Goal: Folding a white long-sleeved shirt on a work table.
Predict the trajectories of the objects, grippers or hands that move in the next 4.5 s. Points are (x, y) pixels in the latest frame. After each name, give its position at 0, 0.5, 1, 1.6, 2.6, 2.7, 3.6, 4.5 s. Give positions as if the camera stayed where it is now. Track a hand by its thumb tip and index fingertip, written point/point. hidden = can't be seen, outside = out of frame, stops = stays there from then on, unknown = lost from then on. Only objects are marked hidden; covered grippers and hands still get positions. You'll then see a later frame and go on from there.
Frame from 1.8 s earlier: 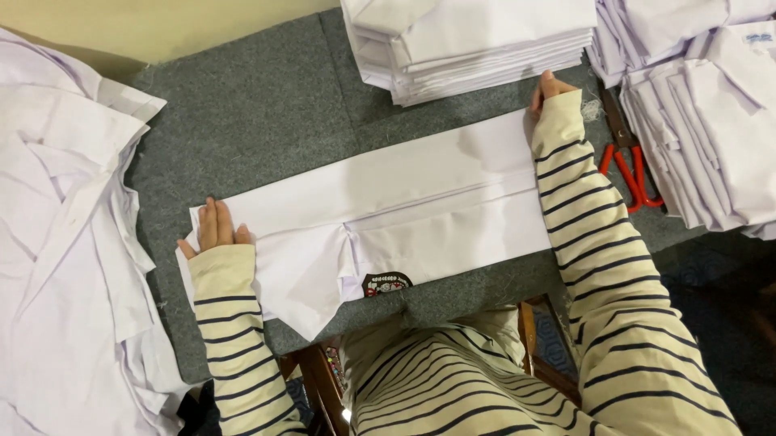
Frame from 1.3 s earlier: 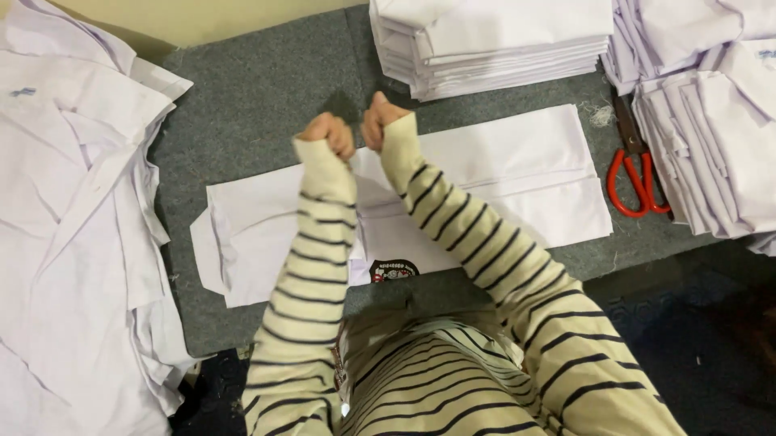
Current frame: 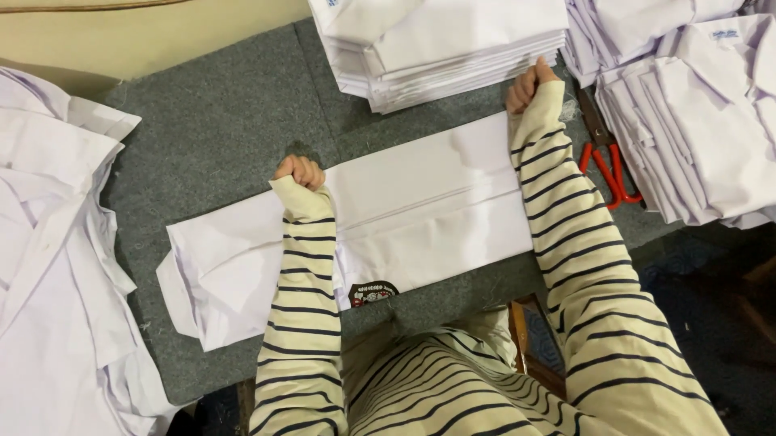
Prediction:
white shirt with black badge and red tab: (370, 226) (369, 227) (374, 226) (382, 222) (382, 220) (383, 220) stops
left hand: (293, 160)/(296, 183) (253, 168)/(254, 188) (152, 203)/(155, 224) (166, 302)/(174, 311) (268, 311)/(269, 308) (253, 291)/(247, 288) (229, 252)/(210, 246) (284, 235)/(272, 210)
right hand: (541, 58)/(534, 91) (538, 59)/(530, 92) (539, 64)/(536, 96) (420, 129)/(417, 122) (341, 270)/(331, 257) (340, 228)/(336, 222) (315, 208)/(317, 192) (294, 241)/(270, 209)

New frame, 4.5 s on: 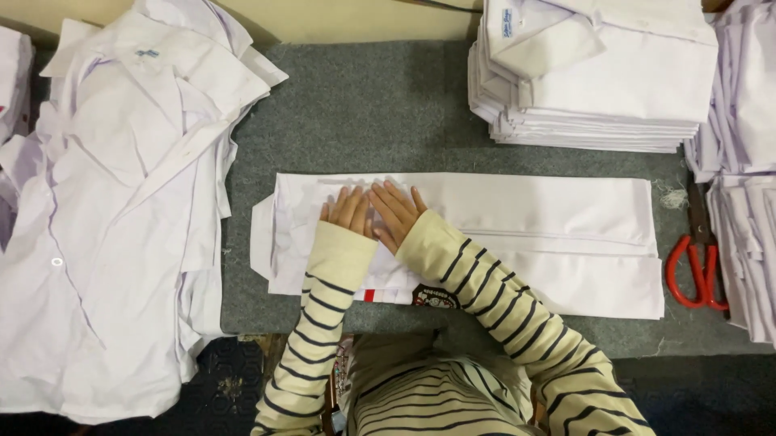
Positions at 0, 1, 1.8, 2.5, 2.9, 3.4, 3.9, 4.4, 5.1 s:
left hand: (368, 222)/(367, 196) (365, 218)/(337, 188) (367, 222)/(339, 187) (366, 223)/(339, 189) (359, 220)/(329, 186) (275, 290)/(276, 281) (291, 285)/(281, 272) (289, 280)/(284, 284) (286, 275)/(279, 282)
right hand: (377, 230)/(369, 194) (377, 237)/(374, 201) (508, 210)/(520, 177) (588, 200)/(626, 181) (591, 202)/(627, 184) (515, 195)/(517, 167) (290, 182)/(283, 180) (287, 182)/(290, 175) (280, 175)/(293, 174)

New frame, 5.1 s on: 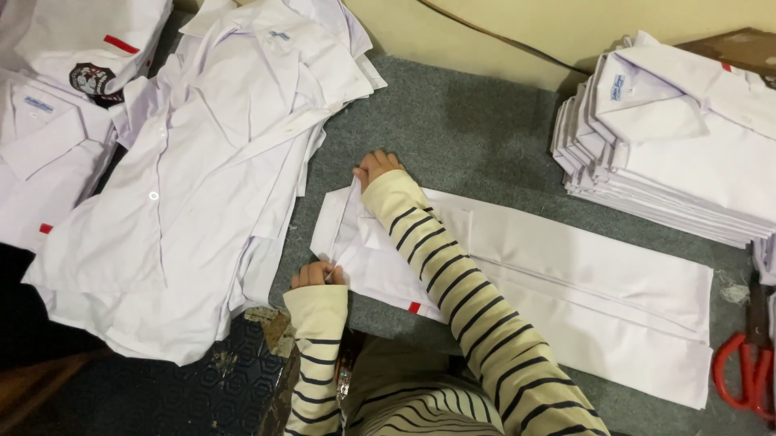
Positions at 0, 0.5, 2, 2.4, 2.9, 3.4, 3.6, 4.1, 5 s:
left hand: (338, 265)/(329, 270) (332, 269)/(326, 270) (345, 259)/(331, 238) (340, 256)/(330, 237) (410, 153)/(408, 185) (386, 167)/(388, 192) (385, 168)/(385, 193) (387, 169)/(383, 195) (392, 168)/(388, 194)
right hand: (354, 171)/(365, 174) (353, 168)/(364, 171) (327, 197)/(339, 202) (363, 159)/(355, 140) (485, 169)/(457, 193) (516, 181)/(506, 215) (585, 205)/(569, 231) (739, 252)/(709, 274) (520, 202)/(520, 227)

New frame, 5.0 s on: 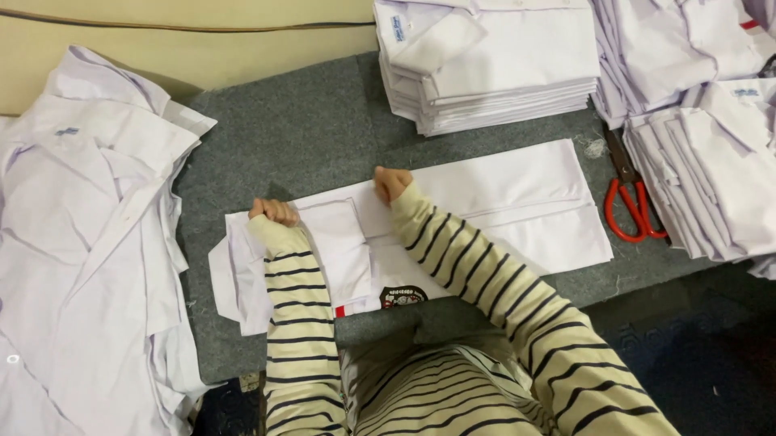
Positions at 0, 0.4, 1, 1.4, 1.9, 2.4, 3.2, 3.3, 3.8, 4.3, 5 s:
left hand: (251, 198)/(265, 221) (245, 203)/(259, 226) (226, 216)/(240, 224) (198, 237)/(203, 225) (196, 312)/(217, 319) (252, 321)/(245, 323) (248, 281)/(249, 289) (251, 280)/(254, 288) (226, 268)/(226, 271) (280, 195)/(290, 203) (258, 205)/(268, 226)
right hand: (376, 169)/(387, 192) (591, 132)/(585, 157) (565, 132)/(556, 159) (560, 135)/(552, 161) (553, 136)/(548, 166) (544, 138)/(540, 167) (543, 139)/(539, 168) (544, 140)/(538, 168) (504, 153)/(513, 166) (340, 166)/(348, 200) (593, 115)/(581, 146)

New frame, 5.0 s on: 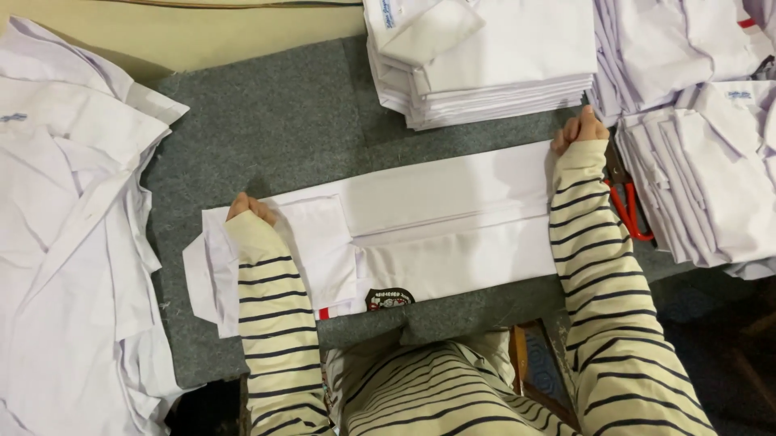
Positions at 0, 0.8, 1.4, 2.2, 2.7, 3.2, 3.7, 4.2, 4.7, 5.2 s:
left hand: (241, 192)/(253, 215) (178, 228)/(203, 247) (259, 286)/(232, 266) (270, 311)/(239, 307) (227, 325)/(219, 329) (225, 323)/(215, 324) (241, 290)/(228, 279) (236, 294)/(218, 275) (249, 296)/(210, 289) (275, 280)/(240, 265)
right hand: (591, 104)/(578, 136) (344, 169)/(346, 193) (228, 238)/(216, 232) (229, 239)/(215, 225) (225, 216)/(206, 213) (229, 228)/(205, 221) (231, 227)/(202, 220) (229, 236)/(202, 257) (233, 243)/(194, 252) (239, 234)/(207, 217)

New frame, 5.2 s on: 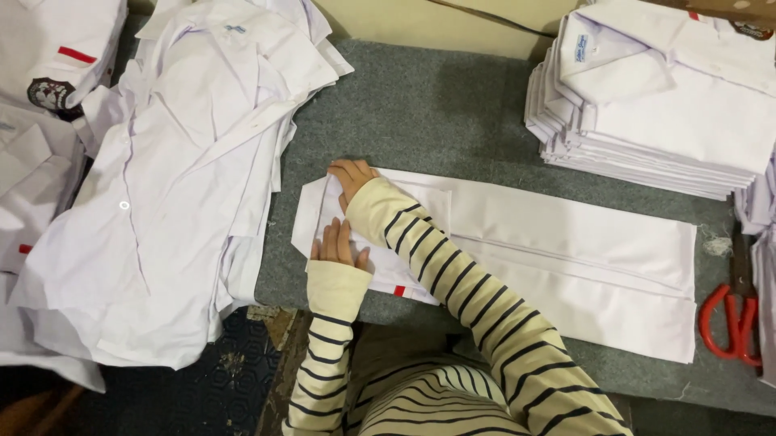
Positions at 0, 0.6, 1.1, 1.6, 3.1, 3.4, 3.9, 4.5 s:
left hand: (367, 248)/(345, 222) (388, 199)/(381, 173) (389, 201)/(371, 170) (383, 197)/(369, 166) (380, 260)/(379, 228) (268, 311)/(292, 280) (286, 279)/(313, 278) (337, 245)/(328, 238)
right hand: (344, 197)/(329, 171) (424, 156)/(418, 139) (558, 176)/(556, 160) (685, 217)/(683, 194) outside/(761, 321) (769, 373)/(744, 355) (692, 347)/(687, 338) (385, 206)/(378, 203)

